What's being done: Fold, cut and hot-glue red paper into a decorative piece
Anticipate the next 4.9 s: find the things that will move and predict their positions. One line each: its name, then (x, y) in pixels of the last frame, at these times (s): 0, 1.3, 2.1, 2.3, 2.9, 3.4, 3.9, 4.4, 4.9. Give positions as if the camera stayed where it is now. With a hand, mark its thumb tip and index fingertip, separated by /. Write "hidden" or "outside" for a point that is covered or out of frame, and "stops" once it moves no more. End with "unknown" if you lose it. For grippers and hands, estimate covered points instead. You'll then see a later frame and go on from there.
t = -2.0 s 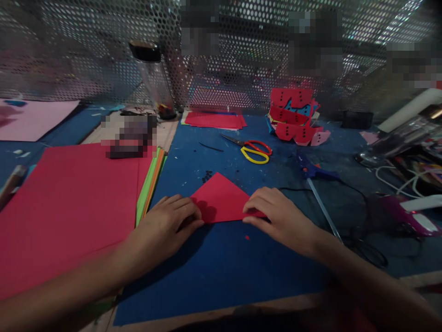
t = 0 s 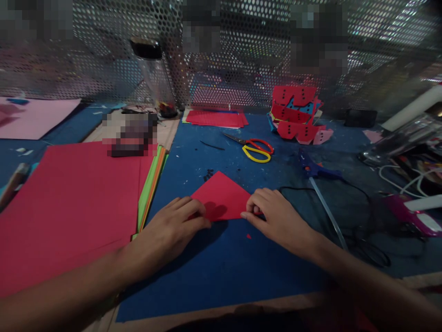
red paper triangle: (219, 200) (219, 200) (220, 199) (220, 199) (220, 199) (220, 199) (222, 196) (221, 193) (223, 191)
left hand: (201, 221)/(212, 225) (196, 223)/(225, 219) (196, 222)/(225, 218) (197, 223)/(225, 218) (196, 223)/(224, 219) (196, 221)/(224, 219) (221, 216)/(223, 219) (226, 211)/(227, 213) (234, 209)/(232, 212)
right hand: (245, 212)/(253, 215) (254, 212)/(255, 215) (264, 210)/(263, 213) (267, 210)/(265, 212) (277, 210)/(270, 211) (279, 201)/(269, 204) (254, 206)/(252, 208) (247, 206)/(246, 209) (246, 208)/(246, 210)

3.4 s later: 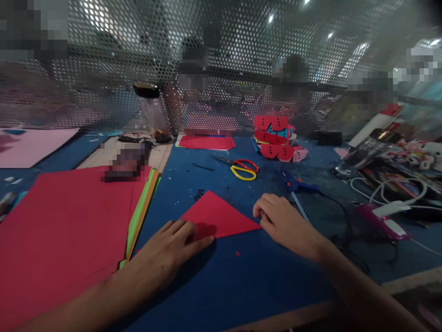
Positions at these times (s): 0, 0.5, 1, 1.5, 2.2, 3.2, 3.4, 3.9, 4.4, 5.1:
left hand: (187, 243)/(214, 239) (211, 235)/(214, 239) (217, 229)/(217, 232) (224, 227)/(222, 230) (217, 232)/(220, 230) (210, 234)/(211, 233) (208, 234)/(209, 234) (204, 235)/(206, 236) (201, 235)/(204, 236) (202, 238)/(204, 241)
right hand: (265, 216)/(257, 220) (244, 223)/(241, 225) (236, 223)/(236, 226) stops

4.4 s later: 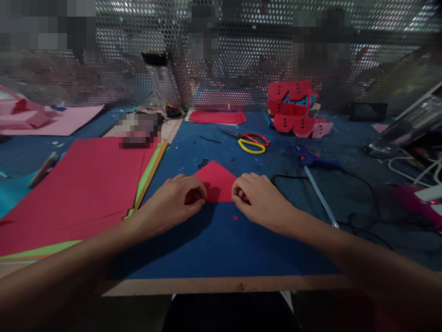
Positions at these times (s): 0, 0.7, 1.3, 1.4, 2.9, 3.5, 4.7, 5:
left hand: (201, 198)/(204, 200) (201, 200)/(204, 204) (192, 177)/(191, 178) (188, 173)/(188, 172) (200, 197)/(200, 199) (199, 197)/(199, 198) (194, 200)/(193, 200) (189, 200)/(189, 200)

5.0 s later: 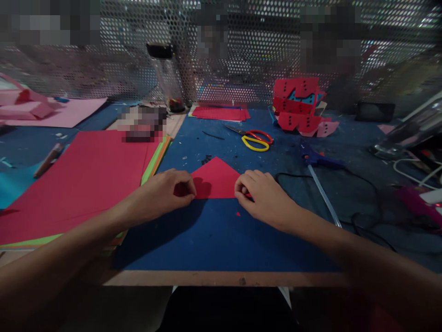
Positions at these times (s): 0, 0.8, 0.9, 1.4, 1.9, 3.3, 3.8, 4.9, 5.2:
left hand: (192, 195)/(192, 195) (184, 195)/(184, 195) (183, 195)/(182, 195) (176, 195)/(173, 196) (171, 194)/(170, 196) (174, 186)/(177, 184) (212, 194)/(209, 196) stops
right hand: (240, 192)/(241, 195) (240, 192)/(240, 195) (240, 192)/(240, 195) (241, 192)/(241, 195) (240, 192)/(241, 195) (241, 191)/(241, 195) (236, 193)/(238, 195) (257, 197)/(241, 194) (270, 195)/(248, 191)

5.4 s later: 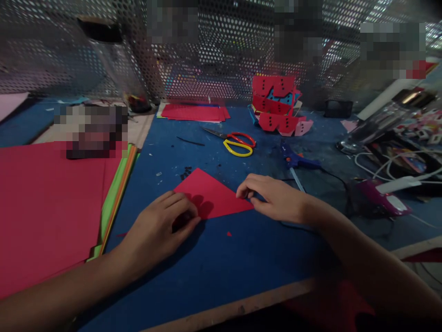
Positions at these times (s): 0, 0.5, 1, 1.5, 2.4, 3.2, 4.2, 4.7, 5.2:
left hand: (199, 215)/(195, 220) (199, 217)/(200, 219) (197, 212)/(199, 211) (196, 212)/(198, 212) (193, 206)/(186, 209) (189, 205)/(181, 205) (166, 206)/(160, 208) (159, 208)/(152, 209) (150, 210)/(145, 212)
right hand: (254, 201)/(239, 201) (231, 212)/(235, 213) (232, 206)/(236, 206) (226, 209)/(228, 210) (226, 205)/(236, 207) stops

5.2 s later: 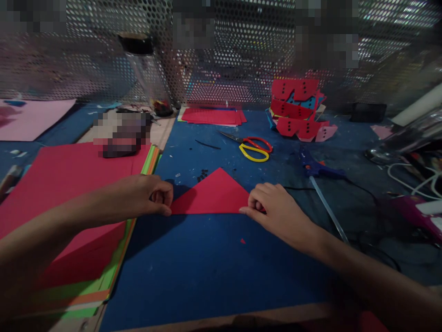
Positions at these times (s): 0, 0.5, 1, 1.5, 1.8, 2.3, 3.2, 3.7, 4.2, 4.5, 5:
left hand: (168, 209)/(163, 210) (169, 213)/(169, 206) (205, 210)/(201, 213) (204, 208)/(202, 209) (205, 208)/(211, 210) (202, 213)/(213, 212) (202, 222)/(223, 211) (204, 221)/(224, 211) stops
right hand: (241, 209)/(253, 211) (241, 209)/(253, 212) (241, 208)/(253, 211) (242, 206)/(253, 211) (242, 207)/(253, 210) (243, 207)/(253, 210) (242, 208)/(254, 211) (248, 207)/(261, 211) (255, 208)/(267, 211) (258, 207)/(272, 210) (266, 207)/(279, 212)

